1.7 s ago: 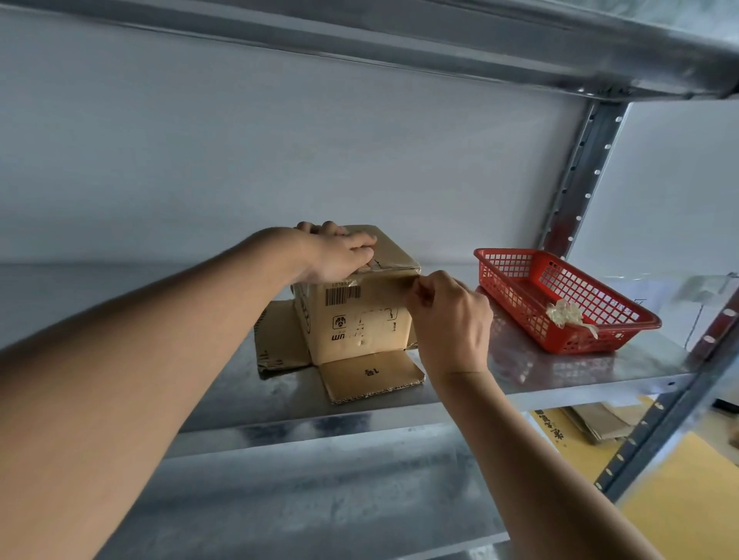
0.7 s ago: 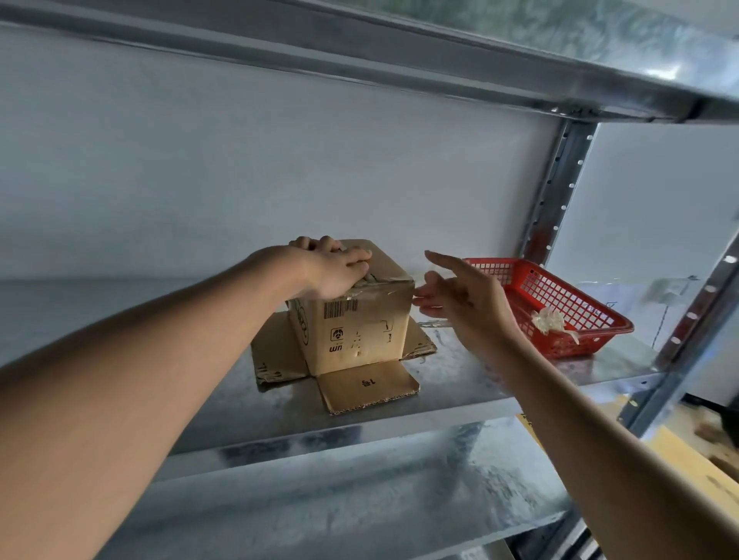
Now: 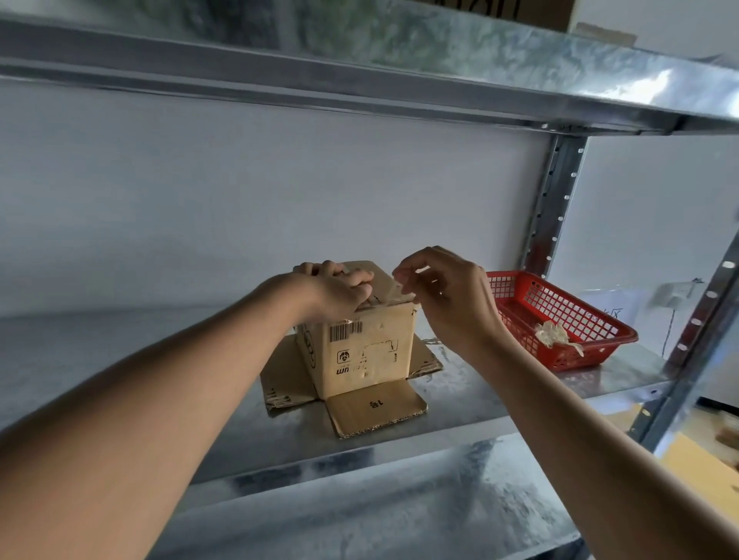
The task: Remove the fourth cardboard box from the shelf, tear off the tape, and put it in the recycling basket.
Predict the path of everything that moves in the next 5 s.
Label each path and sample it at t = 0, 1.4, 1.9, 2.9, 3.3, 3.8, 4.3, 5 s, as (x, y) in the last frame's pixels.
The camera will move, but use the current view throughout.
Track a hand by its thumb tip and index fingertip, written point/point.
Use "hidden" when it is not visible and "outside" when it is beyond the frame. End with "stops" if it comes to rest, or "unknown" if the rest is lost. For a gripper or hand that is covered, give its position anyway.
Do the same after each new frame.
small brown cardboard box: (356, 342) (343, 342) (340, 346) (337, 344) (338, 343) stops
clear tape strip: (396, 291) (380, 284) (378, 305) (354, 297) (352, 294) (357, 292) (358, 293) (387, 293)
left hand: (364, 281)/(370, 271) (359, 279)/(357, 270) (338, 279)/(353, 268) (344, 280)/(349, 272) (341, 282)/(351, 272) (341, 279)/(351, 269) (339, 279)/(350, 267) (374, 314)/(353, 267)
right hand: (407, 277)/(398, 276) (406, 274)/(403, 252) (369, 322)/(356, 295) (358, 293)/(353, 292) (355, 289)/(360, 293) (375, 288)/(361, 294) (370, 294)/(359, 266) (398, 286)/(398, 281)

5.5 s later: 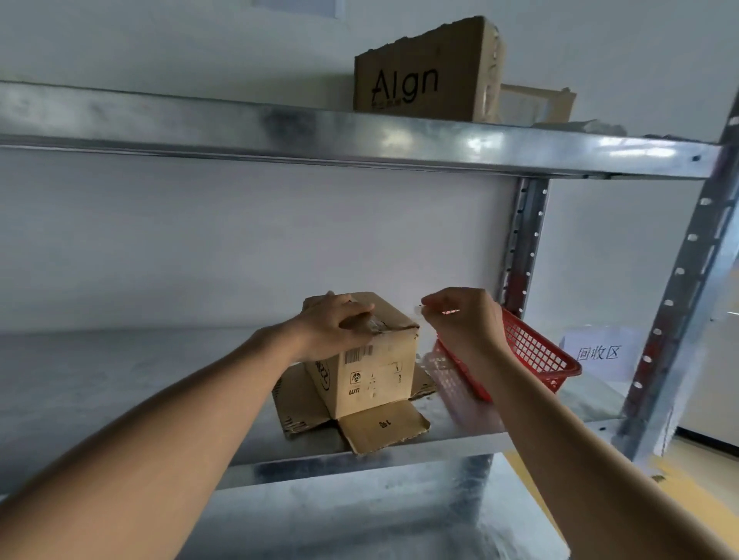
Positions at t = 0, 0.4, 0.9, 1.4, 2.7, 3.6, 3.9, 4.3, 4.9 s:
small brown cardboard box: (359, 363) (392, 361) (395, 361) (395, 361) (352, 368) (335, 370) (331, 371) (332, 364) (316, 370)
clear tape strip: (419, 312) (467, 351) (470, 353) (471, 352) hidden hidden hidden hidden hidden
small clear tape scrap: hidden hidden hidden hidden (374, 333) (347, 337) (355, 327) (374, 322) (410, 301)
left hand: (377, 333)/(372, 302) (403, 325)/(399, 304) (408, 330)/(401, 309) (403, 337)/(398, 307) (355, 316)/(364, 307) (349, 311)/(359, 304) (347, 314)/(358, 306) (342, 315)/(359, 306) (323, 324)/(343, 314)
right hand: (427, 306)/(422, 300) (475, 348)/(476, 344) (480, 353)/(482, 351) (471, 340)/(475, 332) (386, 340)/(377, 327) (353, 337)/(343, 333) (365, 313)/(367, 318) (389, 297)/(392, 301) (415, 288)/(415, 293)

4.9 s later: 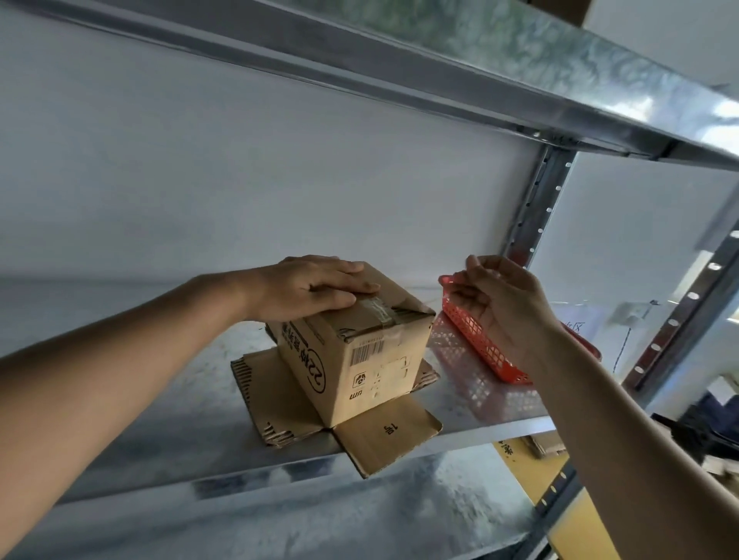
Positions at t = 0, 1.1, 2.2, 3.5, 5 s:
small brown cardboard box: (348, 352) (361, 348) (370, 350) (406, 332) (404, 337)
small clear tape scrap: (460, 277) hidden (420, 320) (502, 308) hidden
left hand: (359, 297)/(380, 286) (406, 309)/(405, 293) (414, 317)/(410, 289) (458, 299)/(436, 275) (450, 274)/(430, 276)
right hand: (469, 262)/(464, 268) (459, 305)/(457, 293) (420, 344)/(422, 312) (516, 312)/(507, 307) (457, 316)/(453, 281)

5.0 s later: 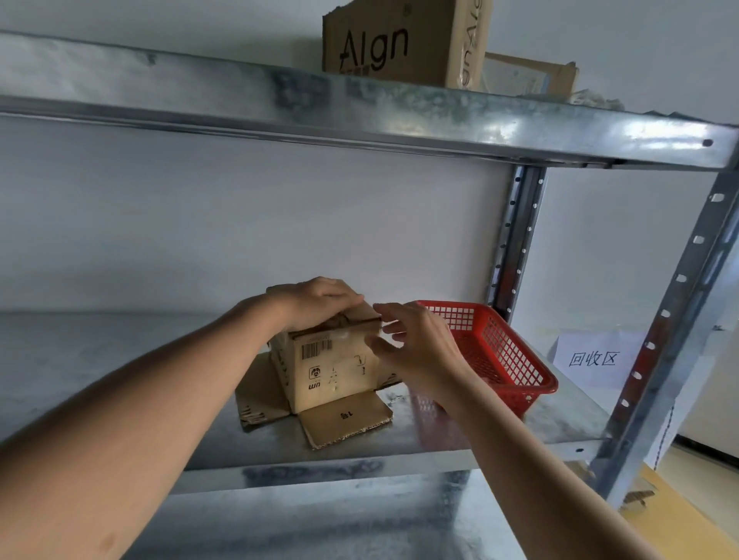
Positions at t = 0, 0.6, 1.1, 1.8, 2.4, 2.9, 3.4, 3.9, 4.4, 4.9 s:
small brown cardboard box: (326, 358) (274, 362) (274, 368) (272, 365) (270, 365) (264, 366) (259, 361) (222, 370) (236, 370) (202, 379)
long clear tape strip: hidden (306, 320) (306, 321) (299, 319) (306, 317) (291, 290) (294, 301) (254, 301) (277, 299) (319, 285)
left hand: (367, 296)/(360, 300) (299, 301)/(306, 291) (305, 330)/(306, 293) (306, 326)/(307, 294) (300, 326)/(305, 294) (295, 331)/(306, 295) (271, 325)/(278, 283) (261, 323)/(249, 307) (280, 331)/(256, 304) (223, 338)/(224, 313)
right hand: (368, 336)/(374, 304) (306, 331)/(312, 307) (316, 325)/(327, 340) (309, 329)/(317, 324) (321, 338)/(324, 323) (317, 274)/(297, 274) (326, 298)/(317, 295) (290, 293)/(287, 294) (312, 292)/(305, 286) (376, 277)/(372, 272)

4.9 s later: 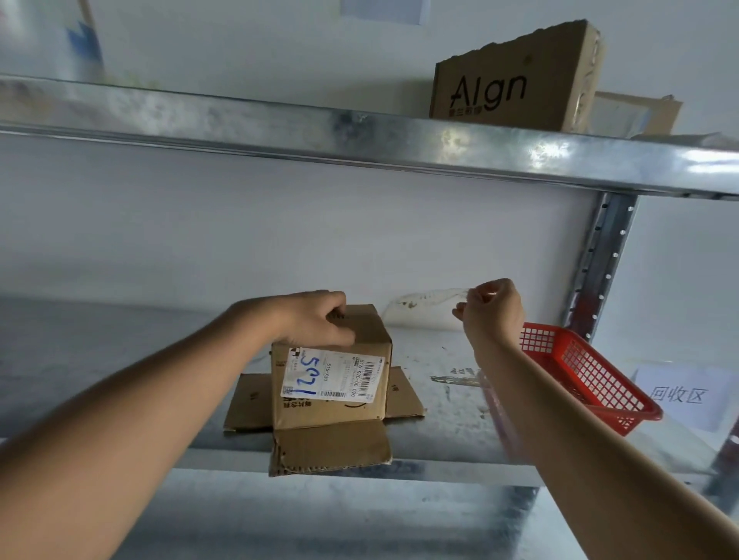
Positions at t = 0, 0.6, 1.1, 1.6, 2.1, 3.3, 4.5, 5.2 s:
small brown cardboard box: (330, 375) (332, 375) (327, 372) (328, 373) (328, 371) (333, 364) (443, 369) (443, 369)
long clear tape strip: (425, 299) (396, 280) (398, 300) (387, 328) (386, 324) (399, 328) (529, 383) (528, 385)
left hand: (351, 341)/(346, 319) (363, 337)/(372, 314) (360, 335)/(369, 314) (357, 336)/(369, 316) (360, 336)/(372, 316) (363, 329)/(372, 308) (484, 350)/(472, 307) (480, 349)/(469, 307)
right hand: (479, 295)/(477, 291) (431, 283)/(429, 277) (411, 286)/(409, 282) (393, 330)/(383, 327) (389, 331)/(389, 311) (412, 336)/(398, 331) (524, 372)/(530, 372) (530, 358)/(524, 345)

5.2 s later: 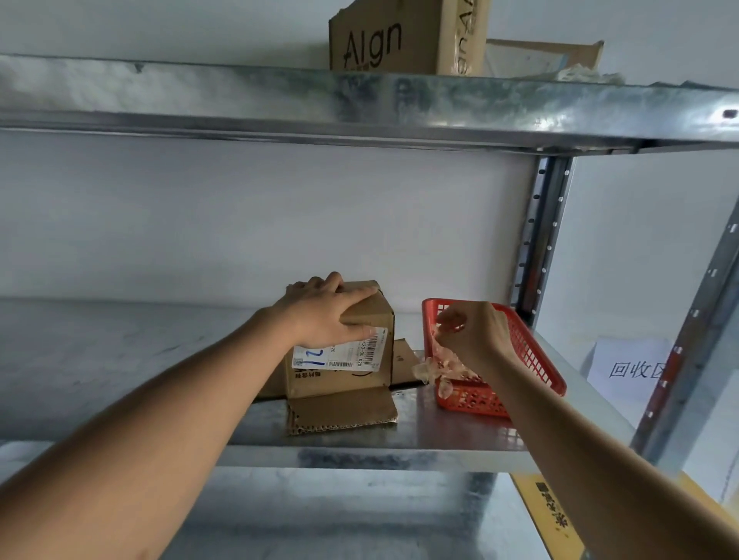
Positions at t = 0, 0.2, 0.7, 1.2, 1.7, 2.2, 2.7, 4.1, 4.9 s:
small brown cardboard box: (339, 351) (340, 351) (339, 351) (318, 347) (290, 319) (276, 293) (257, 296) (243, 413) outside
left hand: (375, 328)/(375, 284) (375, 328)/(375, 285) (369, 331)/(364, 299) (275, 287)/(287, 287) (241, 258)/(246, 269) (214, 257)/(233, 267) (253, 324)/(214, 263) (190, 355)/(154, 283) outside/(255, 485)
right hand: (441, 336)/(435, 323) (444, 336)/(442, 320) (376, 299)/(371, 295) (351, 299)/(356, 290) (354, 273)/(338, 278) (332, 302)/(318, 236) (254, 352)/(312, 232) (362, 326)/(382, 323) outside

